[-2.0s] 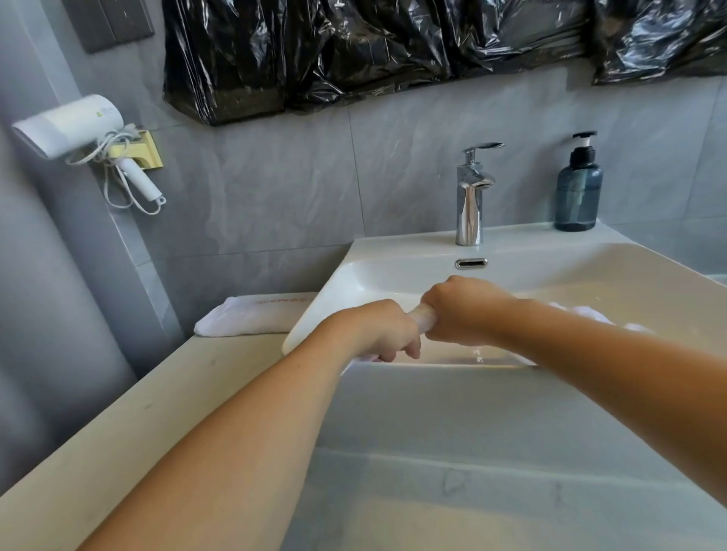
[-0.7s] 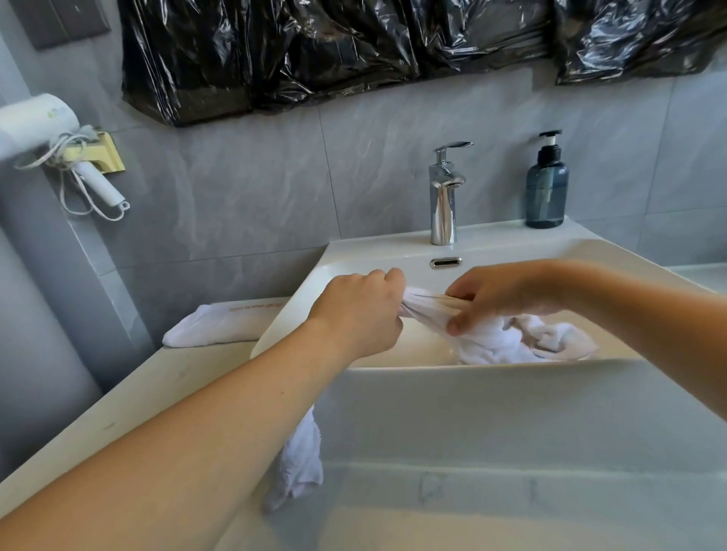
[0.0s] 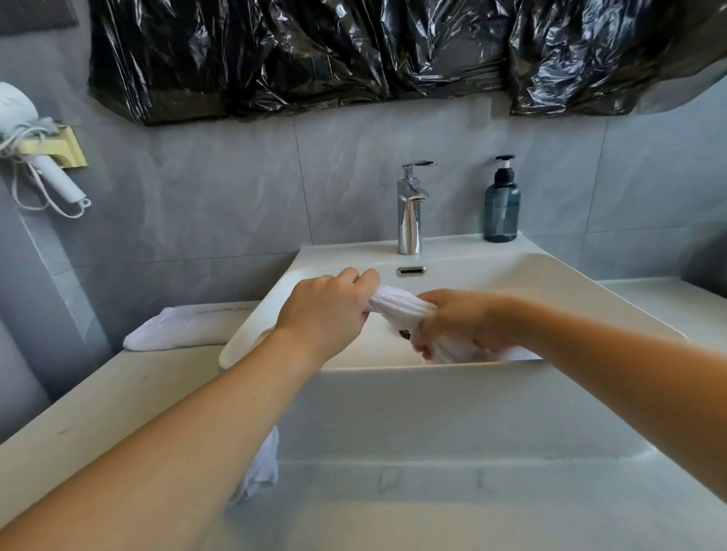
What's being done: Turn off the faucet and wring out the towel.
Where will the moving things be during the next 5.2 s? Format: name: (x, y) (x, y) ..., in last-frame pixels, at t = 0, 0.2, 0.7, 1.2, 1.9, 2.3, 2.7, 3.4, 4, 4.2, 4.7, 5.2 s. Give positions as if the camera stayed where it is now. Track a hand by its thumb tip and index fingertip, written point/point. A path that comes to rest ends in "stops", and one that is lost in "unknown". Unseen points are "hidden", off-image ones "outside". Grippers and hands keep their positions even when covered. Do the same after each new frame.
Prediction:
wet white towel with orange lettering: (398, 306) (399, 310) (396, 308) (383, 309) (390, 323) (393, 289) (426, 304) (424, 305) (399, 292) (407, 306) (432, 316) (426, 306)
left hand: (350, 312)/(353, 299) (343, 316)/(349, 303) (340, 316)/(351, 304) (356, 296)/(354, 291) (387, 355)/(404, 347) (385, 311)/(389, 313) (407, 309)/(411, 292) (354, 294)/(349, 285) (375, 276)/(371, 261) (363, 292)/(365, 278) (395, 302)/(417, 277) (373, 300)/(385, 287)
right hand: (414, 339)/(403, 335) (418, 338)/(403, 343) (403, 341)/(395, 345) (395, 341)/(392, 327) (392, 314)/(392, 310) (411, 334)/(416, 319) (432, 311)/(429, 288) (537, 263)/(500, 259) (429, 358)/(418, 334) (454, 331)/(452, 319) (451, 294)/(430, 299) (459, 326)/(443, 331)

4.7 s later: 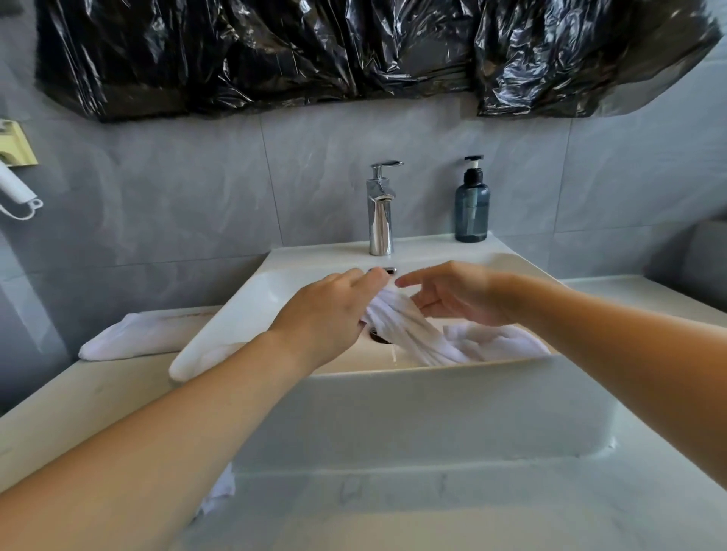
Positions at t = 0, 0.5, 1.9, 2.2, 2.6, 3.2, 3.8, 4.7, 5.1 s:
wet white towel with orange lettering: (395, 318) (389, 308) (389, 319) (390, 326) (391, 310) (417, 314) (413, 295) (410, 301) (400, 303)
left hand: (358, 305)/(380, 278) (336, 303)/(348, 290) (391, 341)/(381, 345) (396, 363)/(384, 355) (384, 323)/(362, 319) (389, 304)/(390, 300) (406, 317)/(405, 318) (393, 294)/(382, 296) (359, 266)/(353, 272)
right hand: (416, 296)/(396, 301) (421, 328)/(405, 333) (392, 321)/(401, 327) (394, 323)/(397, 319) (427, 341)/(439, 334) (415, 335)/(428, 334) (417, 319)/(435, 301) (444, 317)/(435, 292) (483, 287)/(467, 295)

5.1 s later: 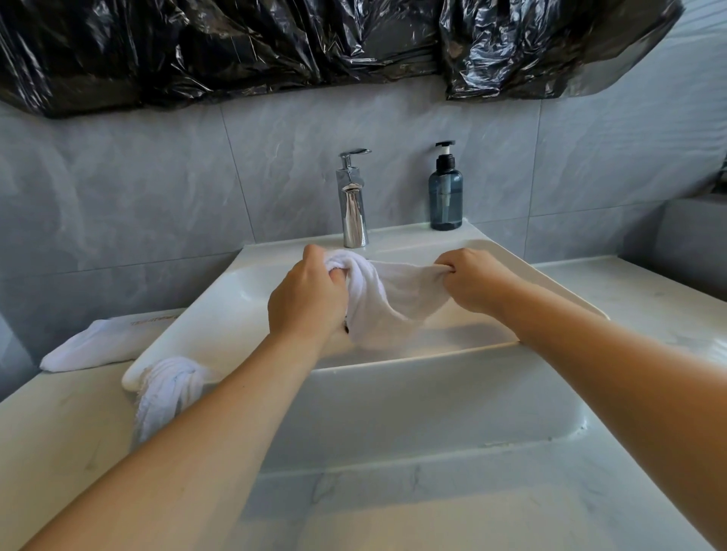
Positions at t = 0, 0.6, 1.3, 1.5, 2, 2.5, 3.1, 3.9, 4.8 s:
wet white towel with orange lettering: (373, 295) (373, 293) (385, 279) (388, 278) (384, 285) (385, 282) (392, 286) (398, 293) (400, 303)
left hand: (327, 259)/(322, 266) (351, 255)/(355, 252) (349, 254)/(346, 252) (359, 266)/(354, 268) (356, 272)/(353, 265) (361, 280)/(365, 268) (365, 289)/(368, 284) (360, 293)/(367, 282) (410, 331)/(386, 331)
right hand: (457, 275)/(441, 284) (388, 306)/(387, 277) (396, 312)/(400, 304) (419, 298)/(413, 297) (403, 307)/(410, 316) (405, 309)/(404, 292) (417, 308)/(419, 298) (440, 311)/(430, 323) (413, 301)/(413, 301)

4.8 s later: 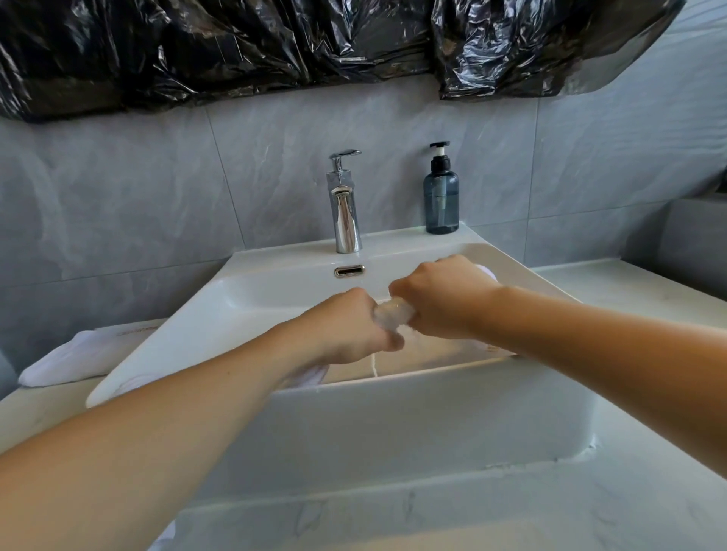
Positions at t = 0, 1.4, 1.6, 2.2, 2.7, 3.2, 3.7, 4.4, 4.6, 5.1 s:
wet white towel with orange lettering: (392, 312) (399, 292) (401, 290) (396, 291) (392, 285) (393, 279) (391, 280) (391, 272) (396, 289) (402, 316)
left hand: (403, 342)/(377, 342) (363, 283)/(367, 271) (368, 282)/(369, 274) (360, 284)/(361, 279) (358, 276)/(357, 271) (358, 275)/(358, 270) (353, 279)/(357, 273) (352, 279)/(358, 265) (362, 290)/(368, 275) (397, 363)/(383, 348)
right hand: (405, 310)/(406, 310) (411, 334)/(414, 318) (413, 331)/(409, 312) (420, 326)/(417, 331) (422, 290)/(400, 304) (421, 318)/(393, 315) (436, 292)/(392, 303) (408, 310)/(396, 310) (402, 330)/(406, 315) (418, 317)/(417, 298)

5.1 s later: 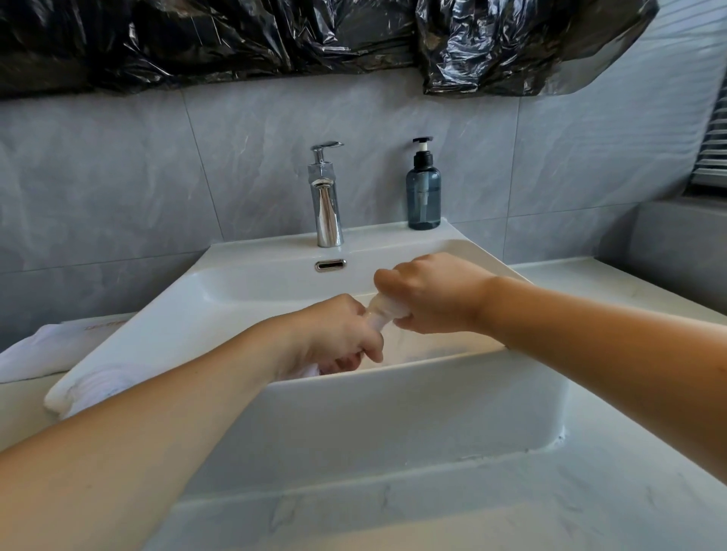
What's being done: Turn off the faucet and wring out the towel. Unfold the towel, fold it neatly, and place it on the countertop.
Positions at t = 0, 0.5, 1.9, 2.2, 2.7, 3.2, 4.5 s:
wet white towel with orange lettering: (381, 310) (381, 288) (376, 295) (367, 286) (199, 346) (26, 313) outside
left hand: (375, 357)/(361, 342) (347, 288)/(347, 287) (380, 339)/(373, 327) (376, 327)/(362, 316) (108, 379)/(133, 392) outside outside
right hand: (397, 312)/(397, 292) (401, 308)/(393, 308) (396, 307)/(390, 273) (396, 280)/(398, 264) (202, 241)/(228, 217) (27, 183)/(52, 175) (32, 157)/(9, 200)

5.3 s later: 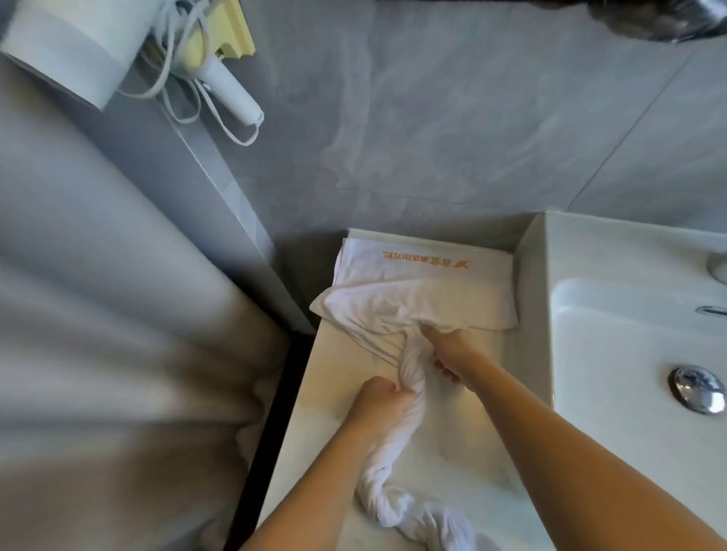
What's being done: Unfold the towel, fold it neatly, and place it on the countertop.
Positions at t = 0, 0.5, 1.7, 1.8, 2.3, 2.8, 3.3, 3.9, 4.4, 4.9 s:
wet white towel with orange lettering: (412, 375) (395, 392) (396, 352) (380, 362) (389, 363) (379, 367) (382, 396) (383, 423) (387, 439) (368, 437)
left hand: (415, 401)/(399, 415) (391, 364)/(412, 385) (347, 374)/(348, 360) (302, 373)/(301, 368) (370, 390)/(367, 392) (366, 445)/(367, 417) (329, 489)/(321, 488) (317, 546)/(303, 529) outside (273, 437)/(267, 443)
right hand: (421, 321)/(431, 355) (419, 354)/(414, 361) (385, 371)/(390, 375) unknown

